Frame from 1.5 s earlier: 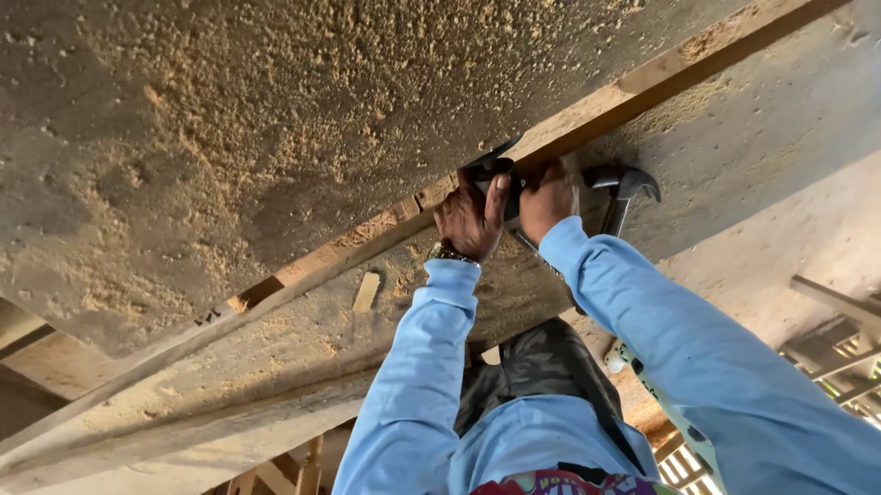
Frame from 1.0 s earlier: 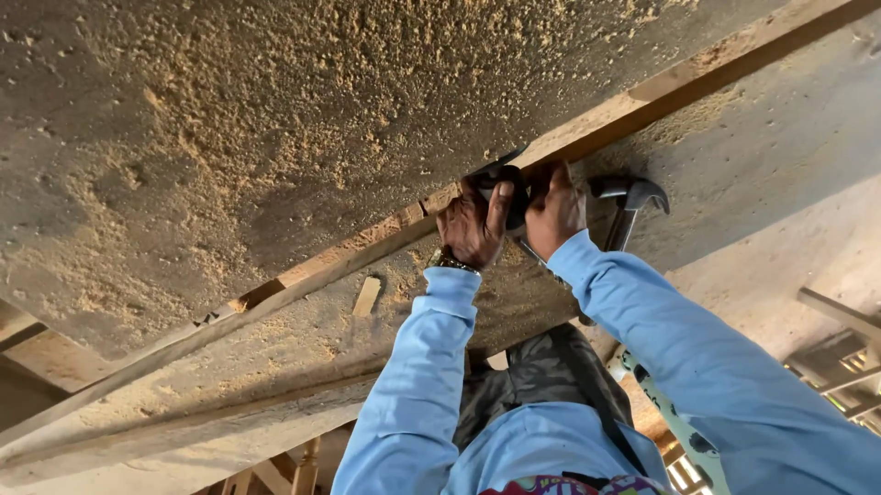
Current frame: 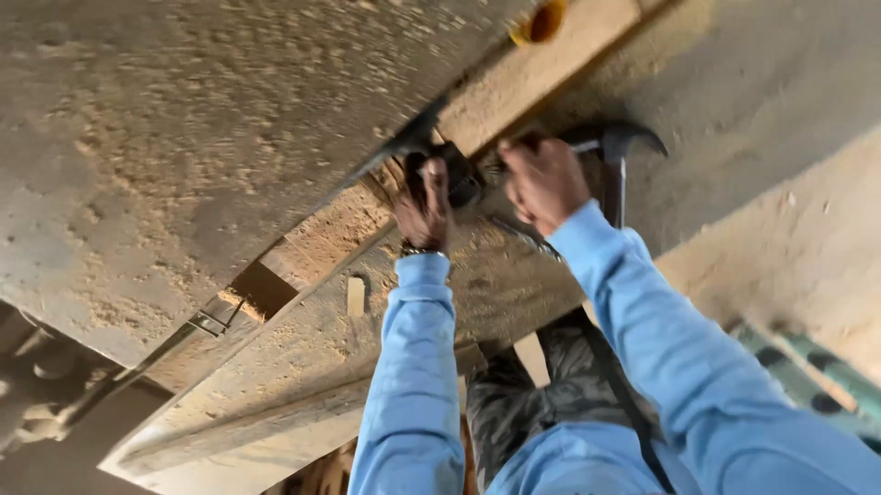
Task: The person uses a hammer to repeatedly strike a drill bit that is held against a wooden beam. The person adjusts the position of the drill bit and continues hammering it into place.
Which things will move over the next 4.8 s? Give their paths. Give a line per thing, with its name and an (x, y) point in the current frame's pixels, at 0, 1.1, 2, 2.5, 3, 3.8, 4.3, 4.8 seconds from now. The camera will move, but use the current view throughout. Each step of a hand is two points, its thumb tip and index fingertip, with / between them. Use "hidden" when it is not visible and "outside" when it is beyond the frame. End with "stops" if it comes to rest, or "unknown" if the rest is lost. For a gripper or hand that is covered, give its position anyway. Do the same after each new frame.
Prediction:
small metal chuck key: (491, 168) (486, 178) hidden hidden hidden (486, 162) (503, 161) (521, 138)
black drill chuck: (457, 179) (460, 164) (477, 175) (461, 176) (469, 174) (460, 158) stops
left hand: (434, 165)/(432, 161) (438, 153)/(424, 146) (459, 173)/(445, 168) (436, 167)/(423, 172) (442, 168)/(431, 171) (430, 174)/(403, 164) (530, 154)/(520, 177) (523, 156)/(516, 165)
right hand: (508, 141)/(512, 184) (476, 133)/(483, 174) (520, 175)/(520, 189) (527, 203)/(534, 164) (510, 163)/(519, 161) (500, 148)/(505, 153) (506, 138)/(497, 140) (507, 143)/(501, 143)

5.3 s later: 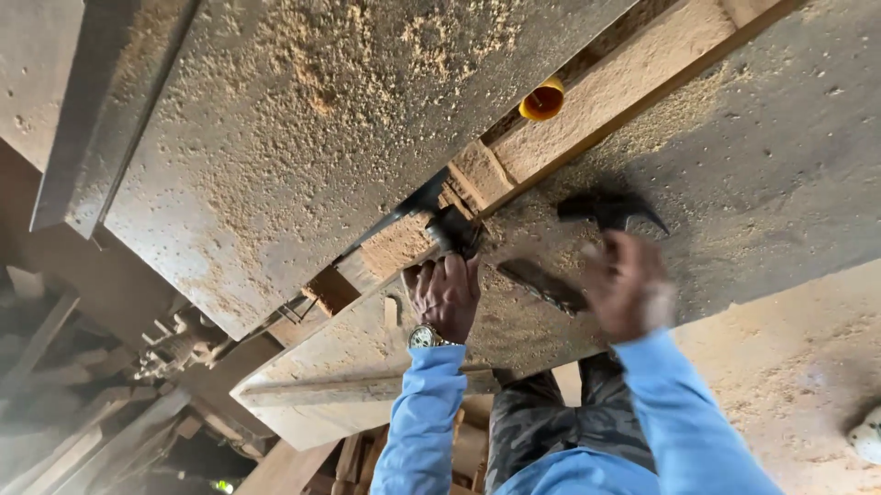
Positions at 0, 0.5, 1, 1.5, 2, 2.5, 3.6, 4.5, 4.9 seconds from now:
claw hammer: (611, 227) (587, 276) (531, 293) (555, 303) (508, 289) (482, 295) (484, 274) (543, 305) (542, 341)
small metal chuck key: (469, 242) (462, 246) (461, 258) (457, 250) (440, 257) (439, 260) (418, 259) (437, 276) (442, 269)
left hand: (478, 254)/(459, 270) (461, 261)/(449, 274) (462, 268)/(453, 277) (451, 271)/(448, 269) (452, 271)/(440, 274) (447, 266)/(448, 271) (433, 269)/(446, 294) (429, 283)/(420, 252) (430, 263)/(418, 240)
right hand: (589, 242)/(612, 225) (570, 307)/(598, 269) (514, 336)/(538, 298) (521, 352)/(558, 315) (488, 334)/(494, 292) (460, 337)/(457, 296) (457, 322)/(452, 275) (516, 350)/(531, 309) (547, 373)/(544, 356)

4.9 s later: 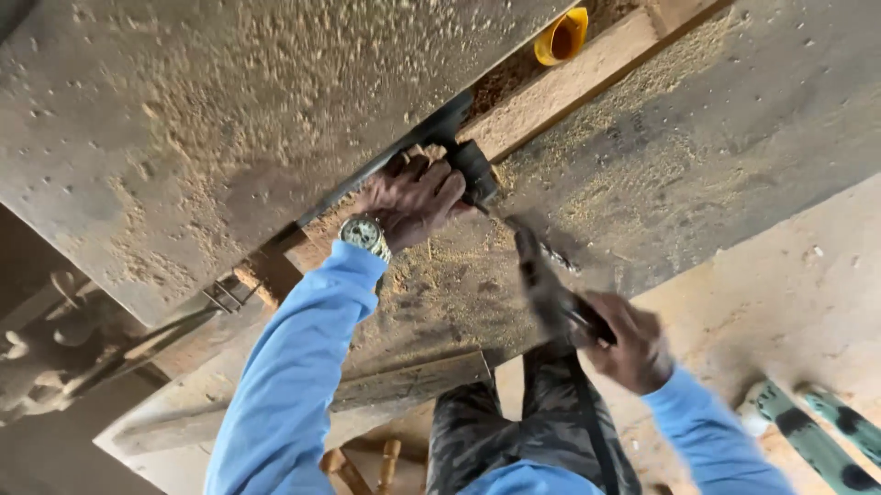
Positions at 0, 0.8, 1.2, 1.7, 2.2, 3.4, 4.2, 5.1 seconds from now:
claw hammer: (557, 300) (573, 269) (578, 272) (581, 248) (586, 272) (586, 243) (576, 291) (673, 200)
left hand: (465, 201)/(453, 175) (462, 194)/(447, 194) (457, 194)/(445, 194) (454, 190)/(436, 214) (449, 181)/(432, 206) (455, 191)/(452, 173) (446, 198)/(453, 192) (466, 208)/(456, 182)
right hand: (581, 319)/(583, 298) (584, 274)/(585, 235) (592, 266)/(593, 236) (601, 239)/(587, 203) (602, 268)/(587, 230) (606, 241)/(601, 205) (590, 293)/(574, 253) (672, 211)/(689, 194)

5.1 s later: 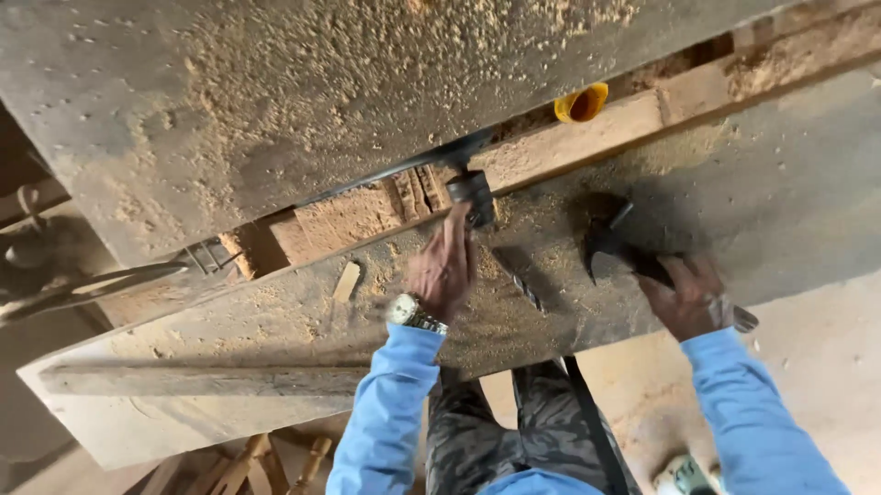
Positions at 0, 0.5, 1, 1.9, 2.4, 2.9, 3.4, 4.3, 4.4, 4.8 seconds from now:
twist drill bit: (519, 281) (519, 281) (519, 281) (511, 284) (507, 286) (505, 257) (493, 261) (499, 255) (504, 254) (570, 281)
small metal chuck key: (467, 220) (462, 222) (463, 238) (396, 306) (365, 338) hidden hidden hidden (464, 359) (464, 359)
black drill chuck: (471, 198) (471, 198) (471, 198) (464, 202) (480, 196) (480, 196) (476, 215) (484, 213) (481, 216) (490, 200)
left hand: (467, 228)/(463, 204) (477, 227)/(461, 211) (470, 233)/(459, 224) (449, 238)/(446, 244) (375, 335)/(368, 330) (395, 282)/(386, 276) (484, 206)/(466, 186) (498, 190)/(468, 171) (492, 187)/(461, 172) (501, 165)/(467, 155)
right hand: (642, 273)/(659, 261) (560, 273)/(561, 252) (511, 186)/(501, 181) (460, 192)/(466, 191) (505, 286)/(509, 271) (508, 277)/(510, 262) (498, 275)/(498, 268) (518, 271)/(512, 268) (524, 270)/(522, 265) (594, 295)/(588, 292)

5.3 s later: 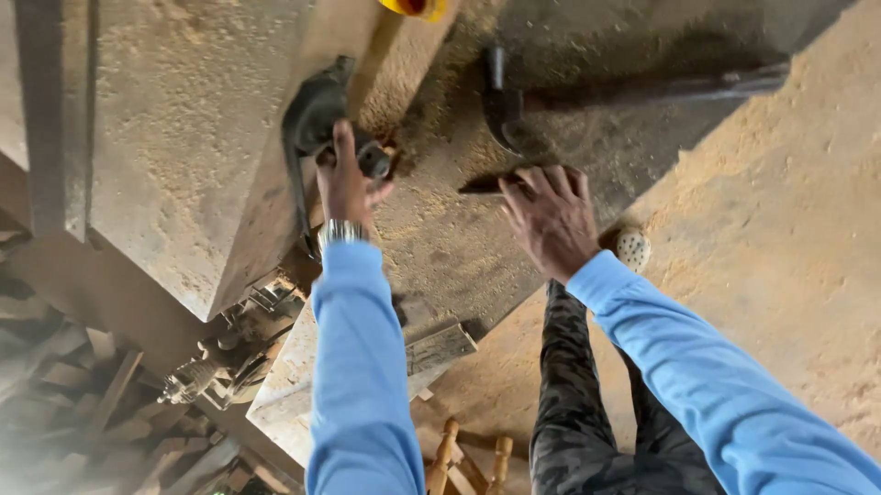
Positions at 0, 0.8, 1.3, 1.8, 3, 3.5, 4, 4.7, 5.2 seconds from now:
twist drill bit: (489, 188) (412, 227) stops
small metal chuck key: (401, 312) (358, 333) (365, 274) (313, 206) (342, 178) (332, 189) (359, 177) (373, 135) hidden
black drill chuck: (370, 158) (259, 223) (259, 223) (272, 212) stops
left hand: (342, 125)/(339, 152) (364, 339)/(350, 336) (368, 300)/(349, 288) (272, 212)/(266, 210) (327, 220)/(345, 217) (304, 222)/(337, 228) (354, 215)/(370, 207) (302, 277)/(305, 274) (303, 279)/(304, 269)
right hand: (505, 199)/(504, 185) (385, 339)/(386, 323) (353, 286)/(357, 284) (311, 203)/(325, 201) (325, 164)/(351, 188) (302, 180)/(344, 190) (336, 155)/(363, 178) (340, 119)/(396, 158) (398, 118)/(420, 118)

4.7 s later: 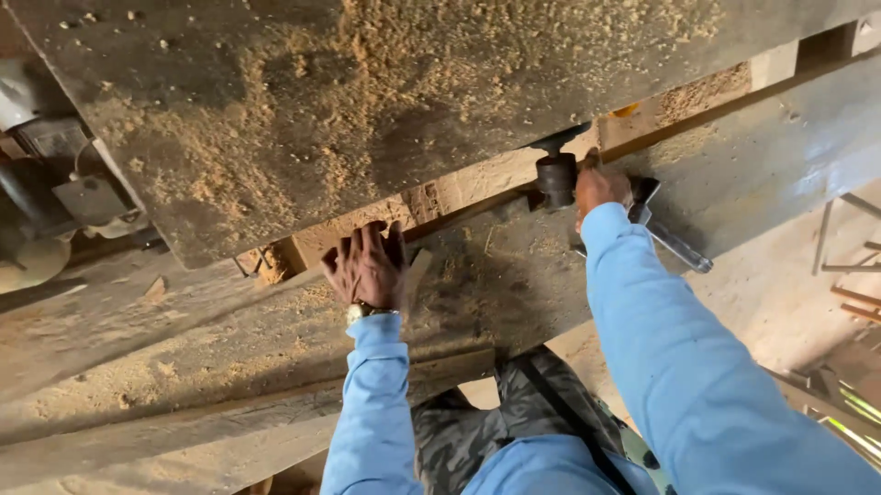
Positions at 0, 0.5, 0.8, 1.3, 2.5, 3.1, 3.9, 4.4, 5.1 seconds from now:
claw hammer: (663, 234) (663, 234) (663, 234) (663, 234) (635, 192) (621, 186) (660, 163) (657, 178) (637, 221)
small metal chuck key: (582, 170) hidden hidden hidden (572, 173) (562, 171) (554, 184) (543, 188) (549, 189)
black drill chuck: (556, 179) (556, 179) (556, 179) (540, 186) (493, 175) stops
left hand: (398, 232)/(379, 228) (386, 233)/(371, 221) (370, 235)/(363, 209) (393, 224)/(368, 226) (584, 182)/(568, 207) (576, 180)/(565, 208) (571, 183)/(562, 206) (569, 182)/(541, 210) (537, 198)/(526, 191)
right hand: (597, 148)/(593, 198) (583, 171)/(587, 181) (585, 161)/(588, 160) (558, 171)/(577, 162) (625, 201)/(612, 190) (608, 201)/(601, 202) (643, 175)/(632, 203) (637, 192)/(636, 183) (622, 238)/(612, 229)

